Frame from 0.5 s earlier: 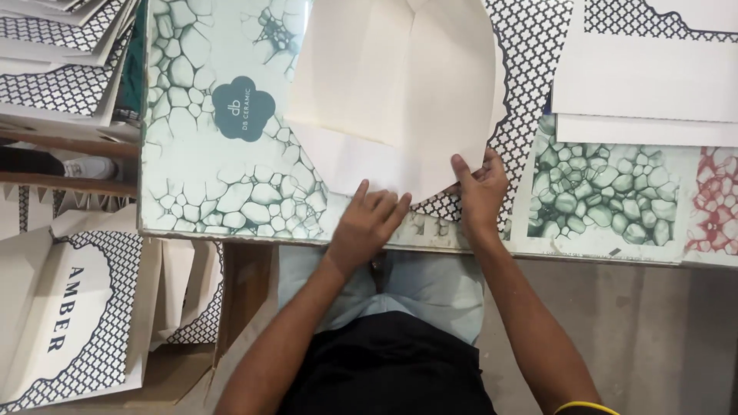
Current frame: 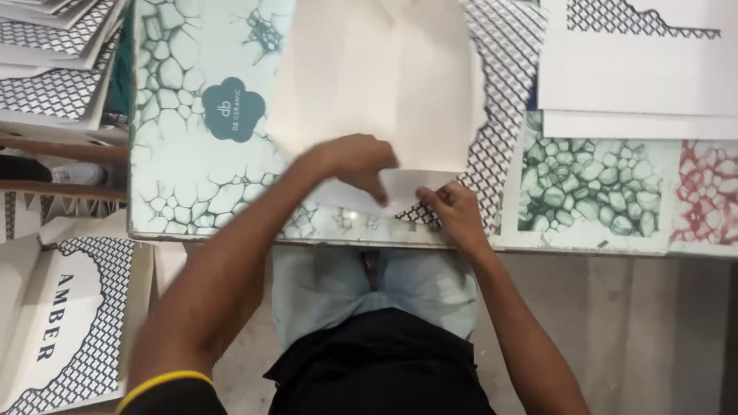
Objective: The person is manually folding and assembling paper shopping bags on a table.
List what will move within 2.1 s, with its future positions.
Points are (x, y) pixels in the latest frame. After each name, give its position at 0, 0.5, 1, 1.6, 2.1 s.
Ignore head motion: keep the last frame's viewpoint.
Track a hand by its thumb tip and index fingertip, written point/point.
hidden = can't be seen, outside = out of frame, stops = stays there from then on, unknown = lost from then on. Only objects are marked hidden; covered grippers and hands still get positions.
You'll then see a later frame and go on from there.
white paper bag with navy pattern: (374, 106) (356, 109) (359, 107) (361, 112) (355, 119)
left hand: (383, 207)/(390, 186) (373, 231)/(379, 229) (376, 235)/(392, 224) (383, 212)/(367, 184) (365, 249)/(379, 235)
right hand: (421, 195)/(428, 206) (417, 192)/(430, 203) (436, 186)/(436, 189) (390, 219)/(416, 180) (461, 192)/(438, 167)

